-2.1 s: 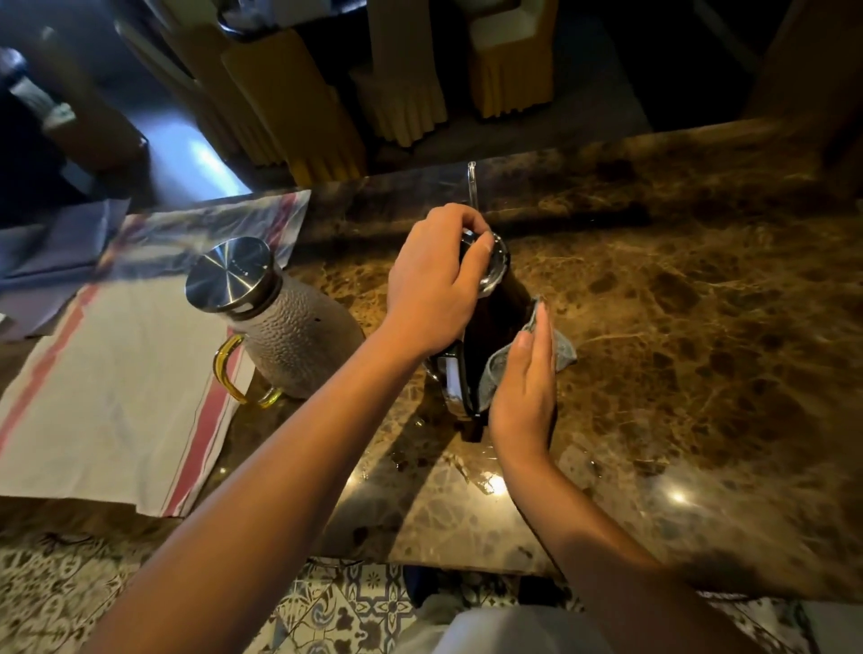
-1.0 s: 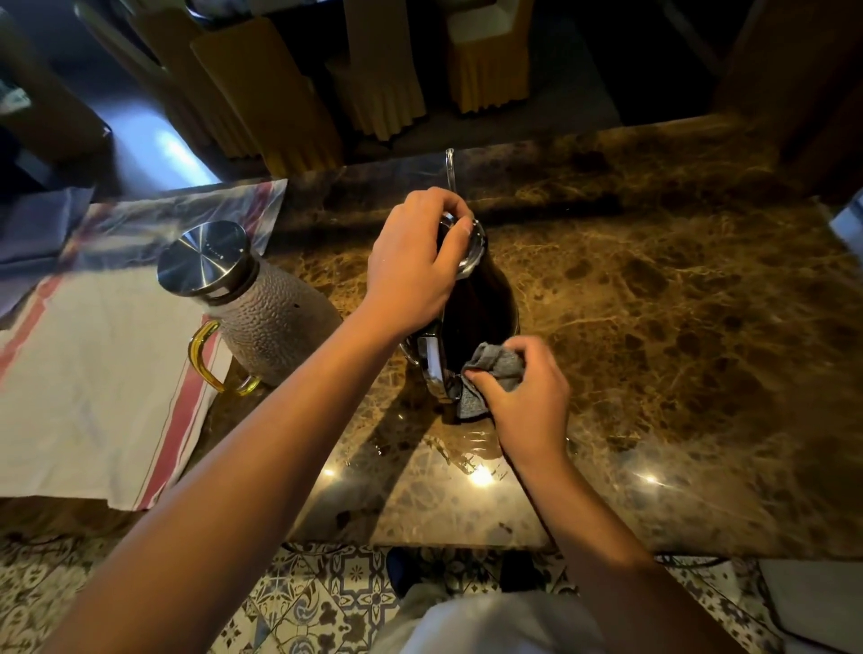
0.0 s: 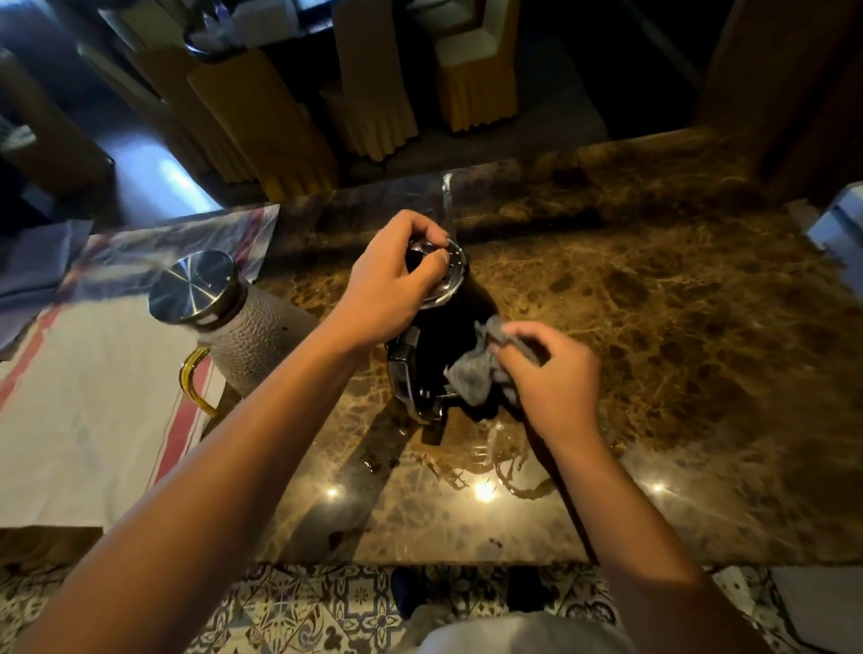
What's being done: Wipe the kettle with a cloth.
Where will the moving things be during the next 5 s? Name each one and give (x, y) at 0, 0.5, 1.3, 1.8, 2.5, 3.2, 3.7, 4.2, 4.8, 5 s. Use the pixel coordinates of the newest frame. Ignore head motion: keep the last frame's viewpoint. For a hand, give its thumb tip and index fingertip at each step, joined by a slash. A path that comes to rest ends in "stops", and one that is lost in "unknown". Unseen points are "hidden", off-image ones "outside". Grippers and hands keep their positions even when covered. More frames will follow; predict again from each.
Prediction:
black gooseneck kettle: (444, 328) (442, 335) (440, 337) (442, 347) (447, 344) (451, 346) (452, 333) (452, 336) (446, 341) (438, 343)
small gray cloth: (483, 365) (480, 354) (477, 332) (491, 353) (496, 382) (512, 294) (532, 368) (499, 426) (517, 357) (493, 344)
left hand: (445, 252)/(443, 242) (443, 259)/(446, 252) (449, 252)/(462, 243) (443, 264)/(468, 257) (448, 266)/(465, 258) (489, 301)/(460, 235) (459, 254)/(464, 238) (464, 271)/(469, 252) (453, 260)/(456, 244) (453, 262)/(454, 246)
right hand: (500, 346)/(498, 332) (499, 326)/(509, 306) (488, 290)/(465, 291) (507, 319)/(486, 314) (517, 341)/(510, 330) (512, 263)/(501, 260) (536, 339)/(531, 333) (504, 429)/(495, 395) (521, 366)/(524, 348) (494, 341)/(498, 322)

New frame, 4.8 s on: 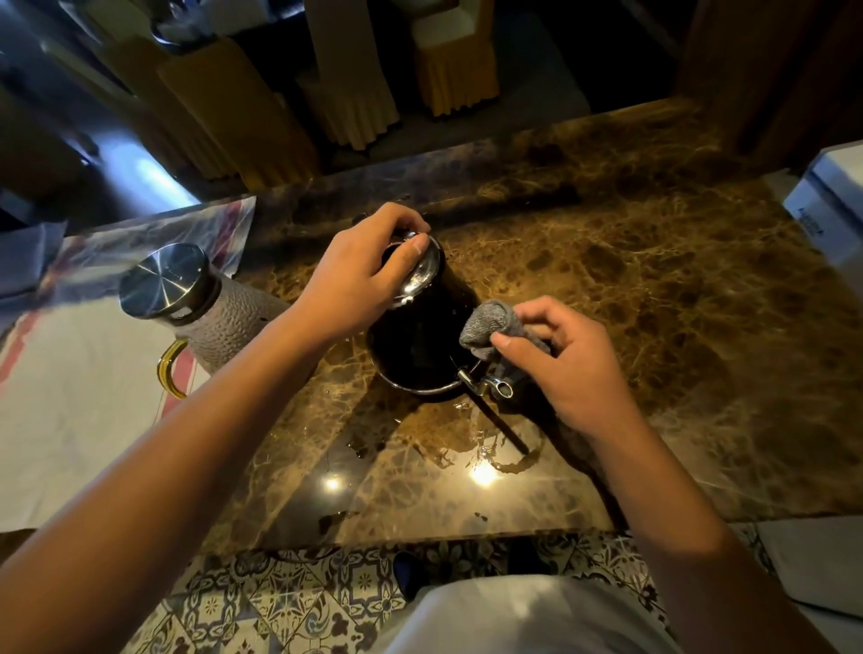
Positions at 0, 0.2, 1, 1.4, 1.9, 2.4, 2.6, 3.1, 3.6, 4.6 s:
small gray cloth: (491, 333) (464, 321) (459, 364) (479, 356) (461, 306) (448, 317) (454, 292) (467, 356) (469, 346) (456, 408)
left hand: (422, 239)/(425, 224) (422, 241)/(424, 226) (415, 245)/(424, 230) (418, 246)/(425, 231) (418, 241)/(424, 236) (410, 217)/(424, 225) (414, 227)/(421, 215) (415, 229)/(422, 228) (415, 230)/(421, 228) (412, 223)/(418, 229)
right hand: (495, 341)/(497, 323) (465, 317)/(468, 298) (455, 349)/(470, 339) (491, 342)/(487, 344) (485, 305)/(460, 287) (493, 317)/(448, 300) (464, 305)/(452, 271) (474, 356)/(472, 347) (477, 330)/(479, 326) (455, 393)/(482, 391)

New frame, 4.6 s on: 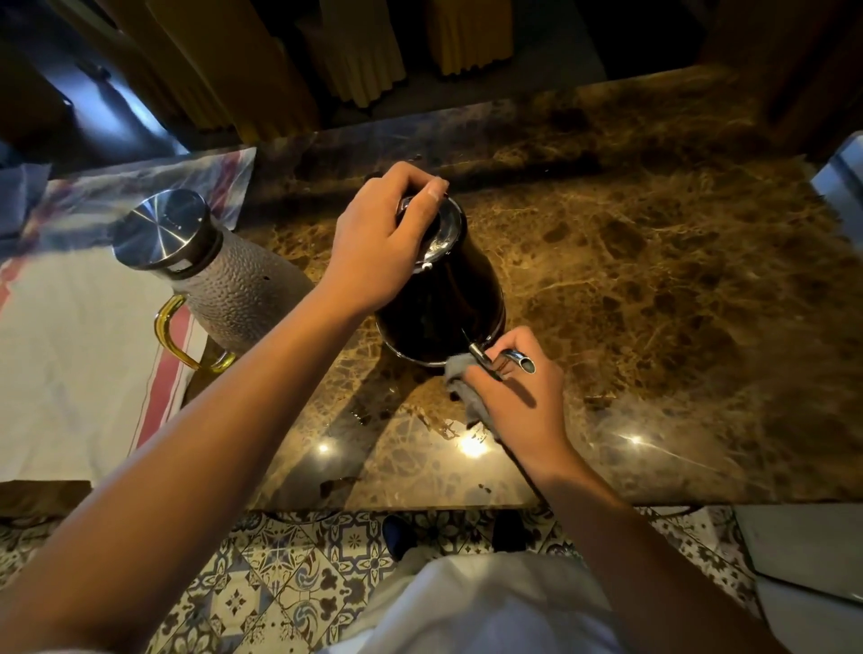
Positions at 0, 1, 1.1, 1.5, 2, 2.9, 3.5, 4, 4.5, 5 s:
black gooseneck kettle: (437, 289) (435, 288) (434, 288) (433, 295) (437, 290) (422, 292) (418, 297) (431, 287) (435, 289) (432, 276)
small gray cloth: (465, 380) (449, 391) (453, 388) (532, 323) (469, 374) (480, 323) (472, 258) (487, 304) (470, 246) (464, 269)
left hand: (435, 181)/(439, 188) (436, 185)/(438, 191) (435, 186)/(437, 191) (430, 194)/(444, 195) (434, 201)/(450, 193) (432, 208)/(459, 208) (446, 237)/(450, 180) (437, 226)/(437, 187) (434, 232)/(443, 178) (452, 242)/(448, 196)
right hand: (464, 366)/(493, 364) (452, 364)/(481, 366) (461, 360)/(497, 361) (541, 296)/(559, 291) (472, 368)/(478, 359) (485, 321)/(483, 312) (491, 252)/(488, 229) (485, 323)/(500, 285) (478, 236)/(460, 221) (467, 291)/(474, 243)

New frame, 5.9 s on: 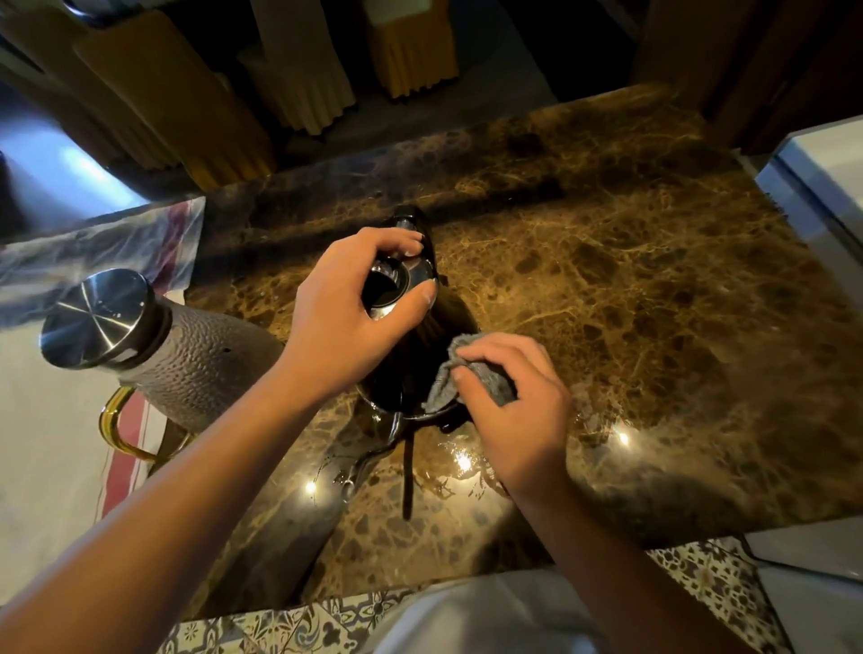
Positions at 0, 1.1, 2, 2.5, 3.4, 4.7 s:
black gooseneck kettle: (411, 348) (402, 340) (405, 313) (422, 322) (447, 310) (443, 314)
small gray cloth: (465, 373) (476, 335) (458, 308) (485, 313) (475, 306) (494, 324)
left hand: (425, 281)/(417, 239) (422, 294)/(413, 256) (446, 295)/(432, 183) (451, 296)/(427, 202) (435, 312)/(453, 206) (446, 298)/(449, 207)
right hand: (462, 370)/(463, 355) (471, 346)/(467, 306) (482, 298)/(451, 263) (495, 311)/(477, 287) (486, 283)/(465, 268) (487, 289)/(479, 291)

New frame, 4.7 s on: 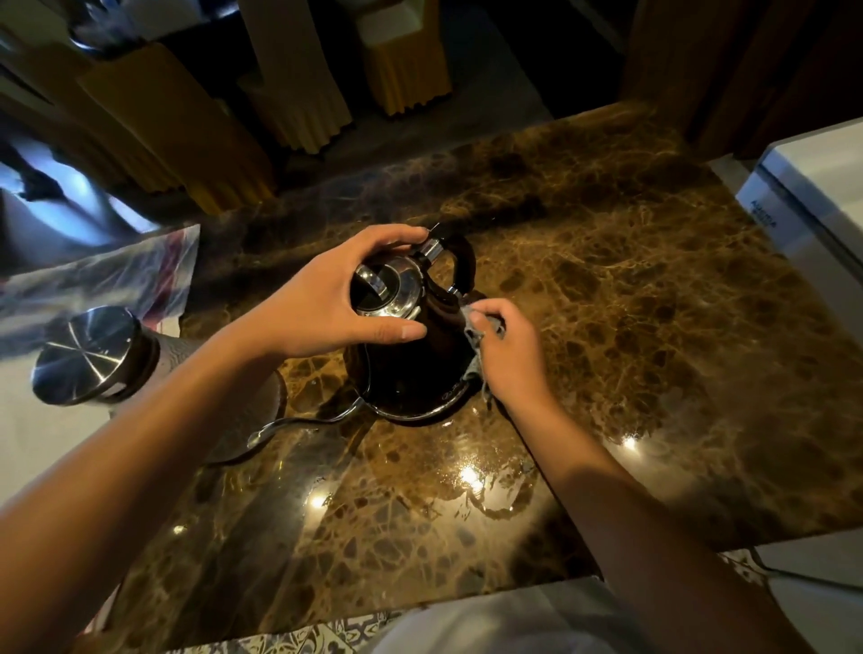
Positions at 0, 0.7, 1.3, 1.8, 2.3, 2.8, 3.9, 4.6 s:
black gooseneck kettle: (409, 347) (412, 343) (429, 331) (451, 312) (402, 310) (369, 334) stops
small gray cloth: (476, 344) (510, 332) (496, 315) (521, 317) (444, 463) (457, 392) (397, 318) (364, 370)
left hand: (418, 326)/(422, 236) (424, 319)/(407, 226) (428, 312)/(383, 220) (444, 288)/(403, 183) (354, 268)/(360, 226) (327, 246)/(306, 206) (309, 261)/(329, 240) (307, 294)/(322, 278)
right hand: (468, 310)/(460, 312) (509, 256)/(509, 259) (446, 225)/(436, 238) (481, 214)/(484, 219) (399, 380)/(400, 359) (417, 310)/(427, 273) (411, 231)/(375, 219) (402, 319)/(422, 312)

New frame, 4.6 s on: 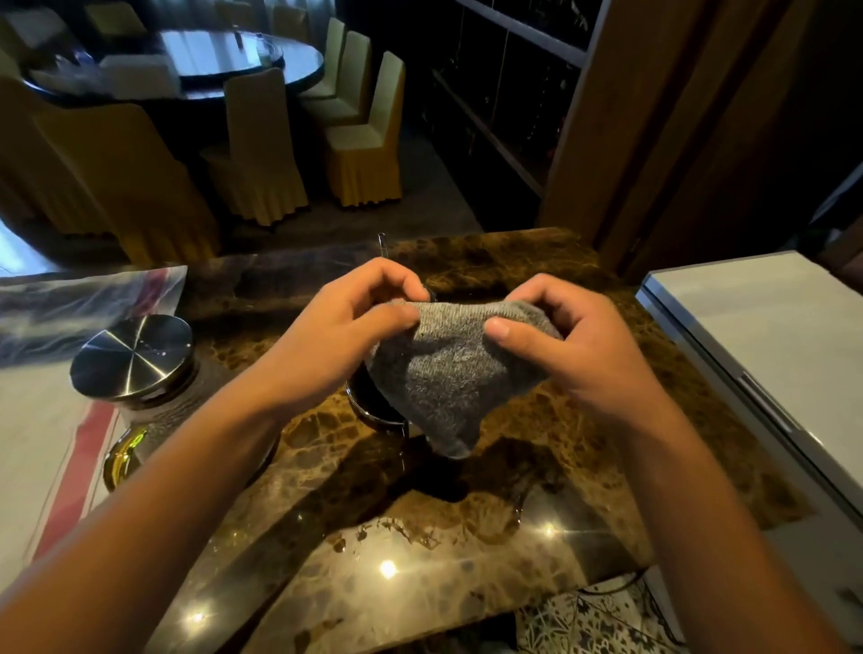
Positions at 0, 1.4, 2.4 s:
small gray cloth: (452, 367) (665, 348) (575, 334)
left hand: (412, 308)/(428, 298) (595, 312)/(603, 300) (545, 326)/(522, 299)
right hand: (491, 328)/(500, 326) (677, 288)/(687, 289) (602, 312)/(592, 292)

